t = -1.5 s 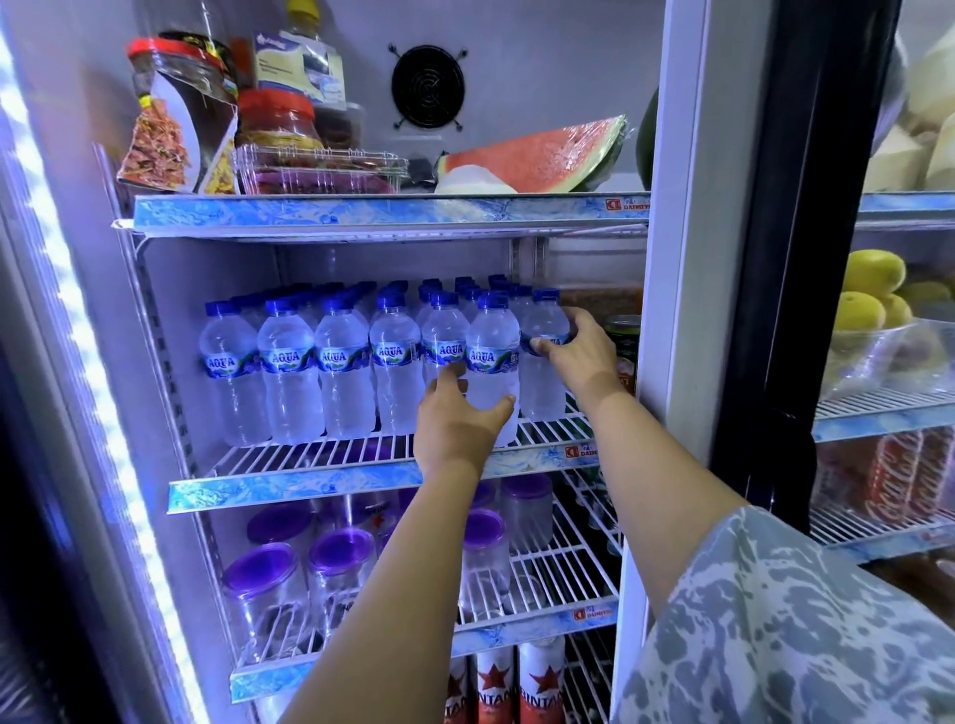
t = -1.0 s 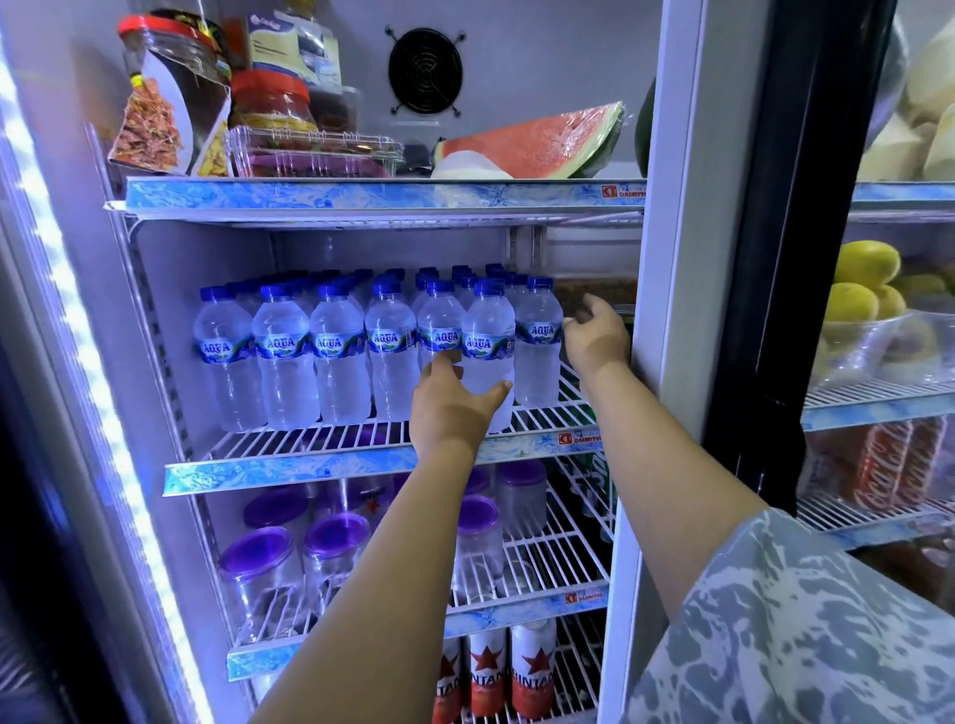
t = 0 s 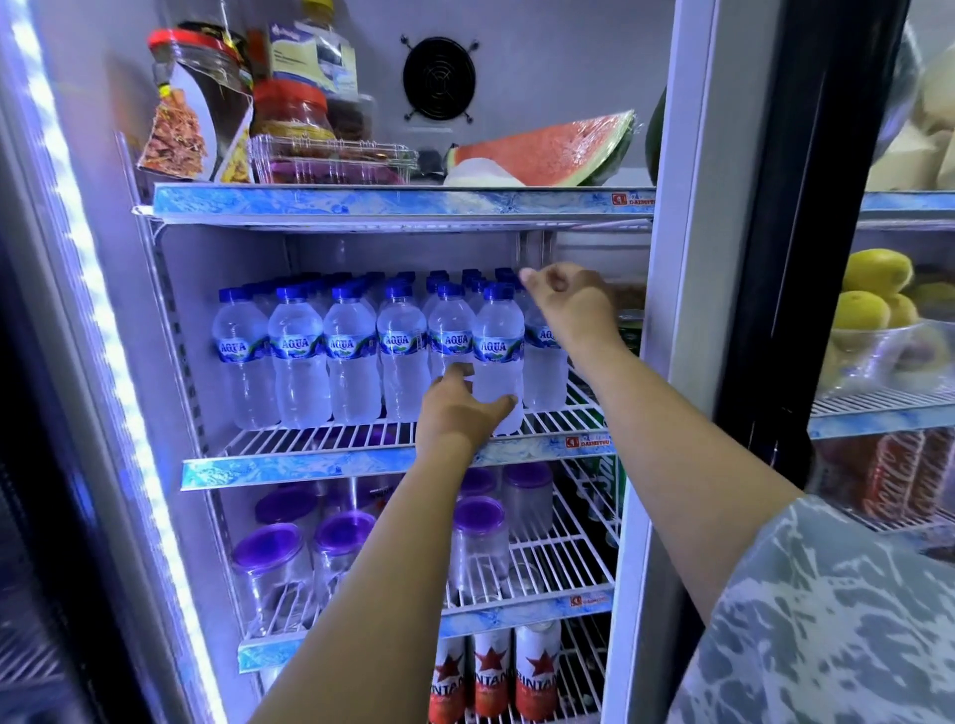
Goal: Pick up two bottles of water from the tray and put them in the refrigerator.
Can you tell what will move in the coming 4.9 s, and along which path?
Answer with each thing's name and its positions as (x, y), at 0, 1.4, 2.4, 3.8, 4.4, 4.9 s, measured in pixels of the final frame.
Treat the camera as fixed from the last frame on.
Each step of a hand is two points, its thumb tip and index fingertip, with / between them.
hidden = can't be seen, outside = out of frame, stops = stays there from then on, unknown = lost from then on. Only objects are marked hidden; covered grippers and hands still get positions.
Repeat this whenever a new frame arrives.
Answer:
small water bottle with blue cap: (498, 358) (553, 358) (560, 344) stops
small water bottle with blue cap: hidden hidden outside outside (754, 603) (416, 348)
small water bottle with blue cap: hidden hidden hidden outside outside (522, 358)
left hand: (513, 392)/(469, 365) (520, 407)/(492, 405) (818, 622)/(840, 621) outside (791, 624)/(700, 526) (463, 357)/(420, 336)
right hand: (524, 270)/(531, 289) (544, 288)/(560, 285) outside/(954, 575) outside (835, 608)/(891, 579) (481, 335)/(530, 313)

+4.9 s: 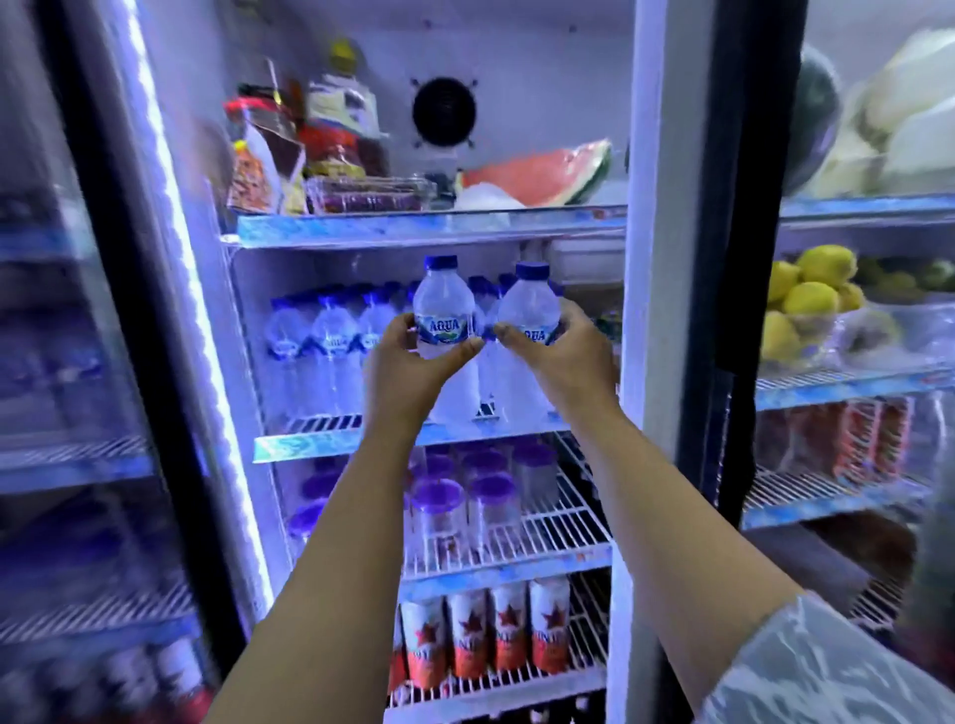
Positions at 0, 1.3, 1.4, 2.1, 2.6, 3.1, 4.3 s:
small water bottle with blue cap: (446, 337) (462, 354) stops
small water bottle with blue cap: (527, 340) (505, 352) (505, 352) (513, 348) stops
left hand: (481, 343)/(446, 330) (468, 359)/(432, 336) (469, 366)/(431, 338) (477, 379)/(435, 357) (452, 400)/(434, 408) (438, 407)/(435, 419) (726, 475)/(744, 471)
right hand: (494, 326)/(532, 309) (490, 337)/(532, 308) (493, 327)/(534, 309) (502, 291)/(518, 288) (440, 299)/(461, 297) (449, 301)/(459, 298) (831, 451)/(807, 437)

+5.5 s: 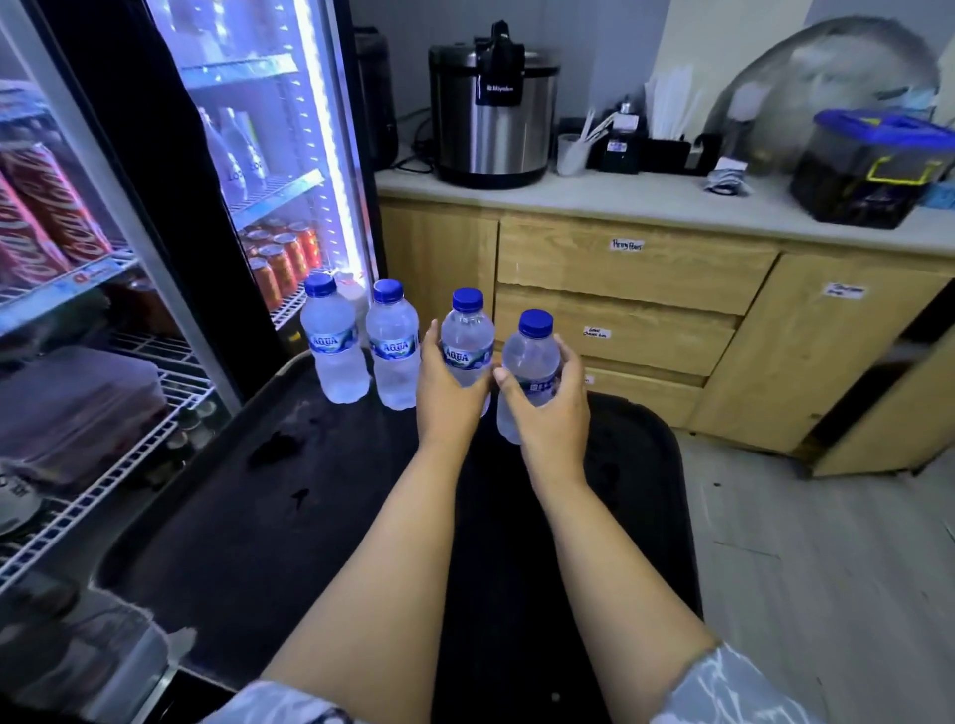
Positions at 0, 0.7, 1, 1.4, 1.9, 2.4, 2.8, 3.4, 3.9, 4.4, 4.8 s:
small water bottle with blue cap: (467, 349) (123, 438) hidden hidden hidden hidden hidden hidden hidden hidden hidden
small water bottle with blue cap: (530, 376) (341, 417) outside hidden hidden hidden hidden hidden hidden hidden hidden
left hand: (495, 368)/(449, 324) (217, 431)/(158, 372) outside unknown
right hand: (497, 370)/(549, 339) (259, 430)/(302, 382) outside unknown

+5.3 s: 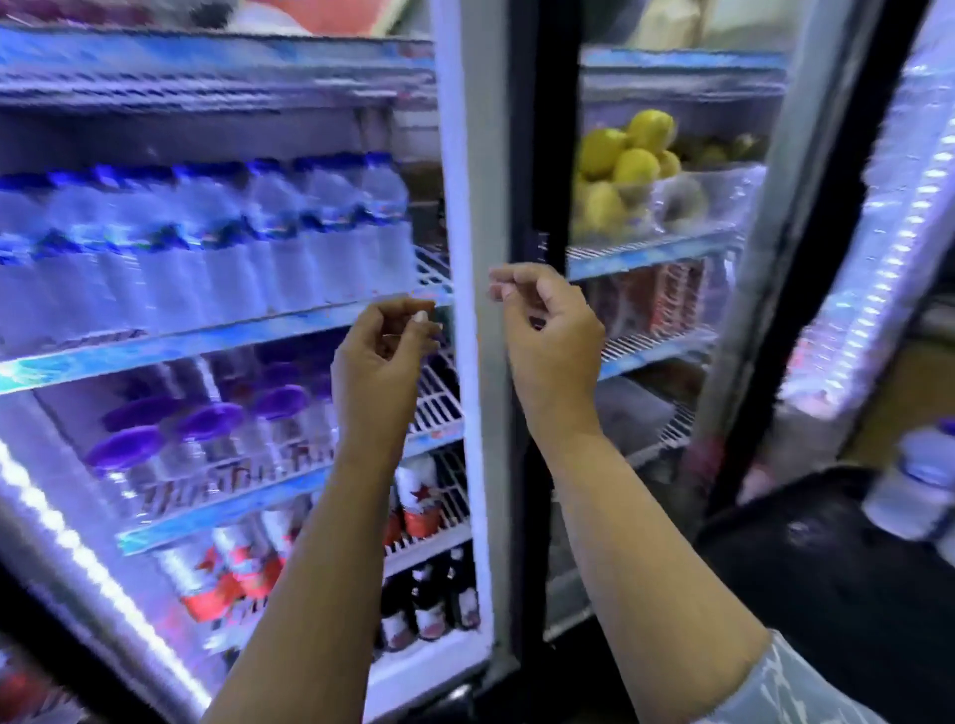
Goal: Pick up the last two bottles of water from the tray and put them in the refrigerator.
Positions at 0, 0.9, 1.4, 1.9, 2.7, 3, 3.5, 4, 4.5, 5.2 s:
small water bottle with blue cap: (913, 481) (913, 481) (915, 474) (742, 412) (123, 269) outside (16, 264) (24, 265) (21, 266) outside
small water bottle with blue cap: hidden outside outside (841, 452) (240, 284) (101, 226) (76, 241) (69, 247) (66, 247) (54, 247)
left hand: (417, 318)/(429, 310) outside/(901, 455) outside/(917, 460) (783, 436)/(738, 395) (162, 276)/(100, 250) (29, 239)/outside (43, 260)/outside (41, 262)/outside (33, 280)/outside (17, 292)/outside
right hand: (507, 294)/(491, 276) outside outside (813, 458)/(860, 430) (207, 289)/(251, 256) (57, 225)/(126, 194) (30, 235)/(109, 204) (26, 244)/(110, 204) (17, 243)/(110, 210) (22, 243)/(95, 208)

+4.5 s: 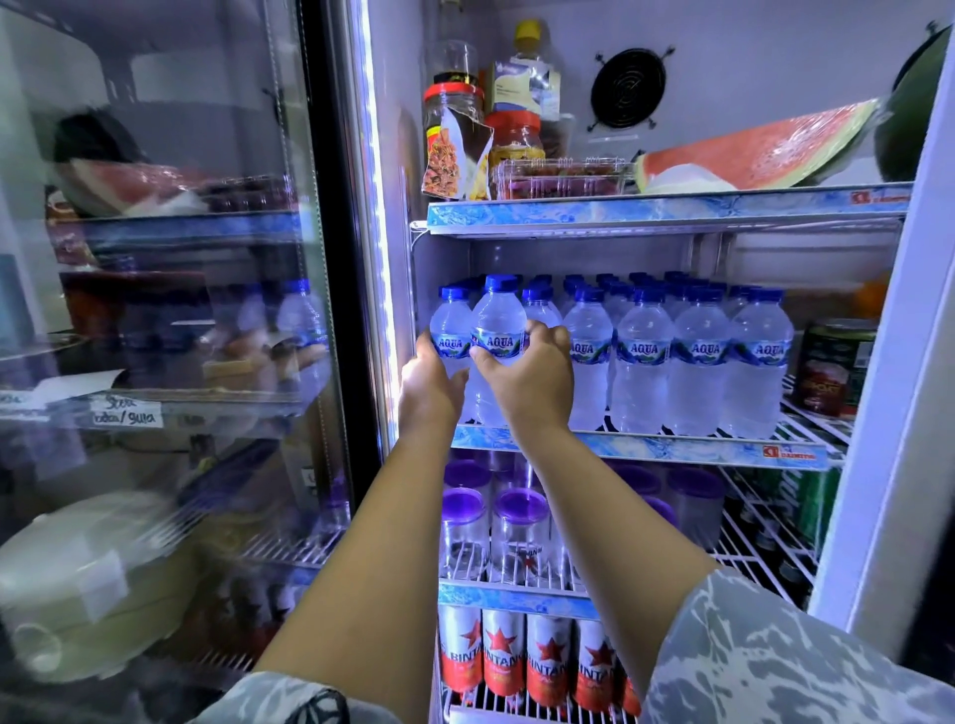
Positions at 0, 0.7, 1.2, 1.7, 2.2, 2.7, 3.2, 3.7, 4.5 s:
left hand: (463, 367)/(432, 335) (459, 376)/(416, 339) (458, 379)/(426, 346) (488, 410)/(464, 352) (496, 401)/(469, 371) (492, 405)/(467, 373) (473, 430)/(464, 426) (469, 441)/(464, 426) (466, 446)/(466, 429)
right hand: (476, 345)/(528, 324) (477, 344)/(521, 322) (483, 343)/(520, 319) (481, 347)/(516, 314) (491, 292)/(497, 285) (474, 282)/(500, 287) (487, 293)/(481, 285) (466, 293)/(487, 293) (428, 297)/(465, 306)

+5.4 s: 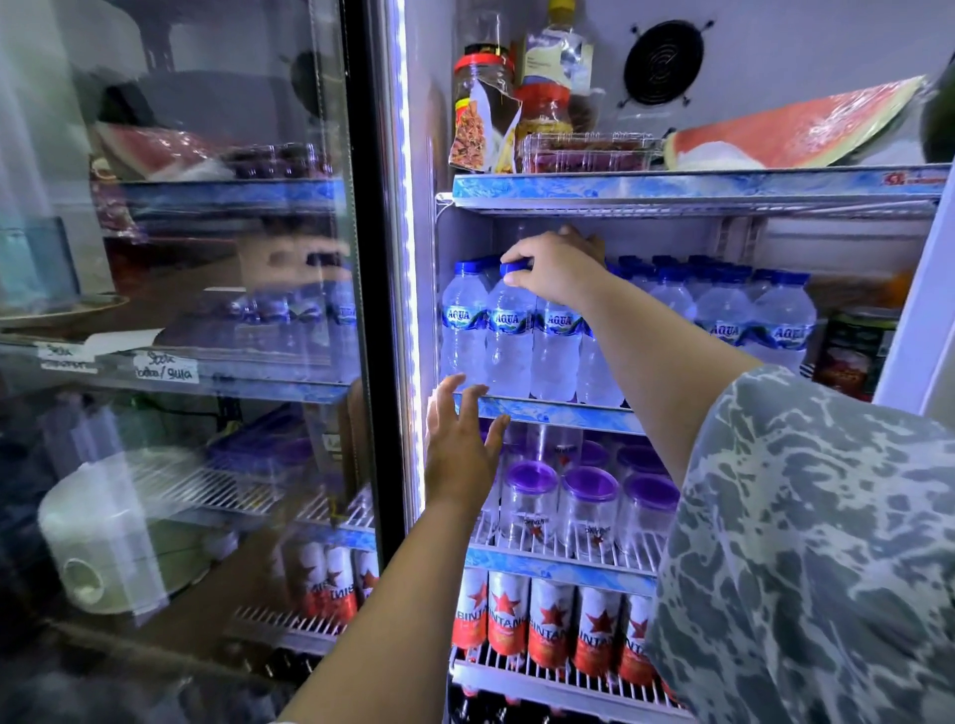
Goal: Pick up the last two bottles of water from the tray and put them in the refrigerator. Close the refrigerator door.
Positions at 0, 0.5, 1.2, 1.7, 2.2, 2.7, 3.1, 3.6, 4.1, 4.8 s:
black-framed glass refrigerator door: (194, 358) (194, 358) (194, 358) (194, 358) (194, 358) hidden hidden outside (699, 475) (637, 415)
left hand: (501, 416)/(487, 394) (543, 437)/(532, 406) (551, 473)/(552, 452) (570, 598)/(572, 588) outside unknown
right hand: (507, 271)/(505, 255) (621, 274)/(601, 256) (693, 356)/(654, 339) (679, 449)/(638, 407) outside unknown

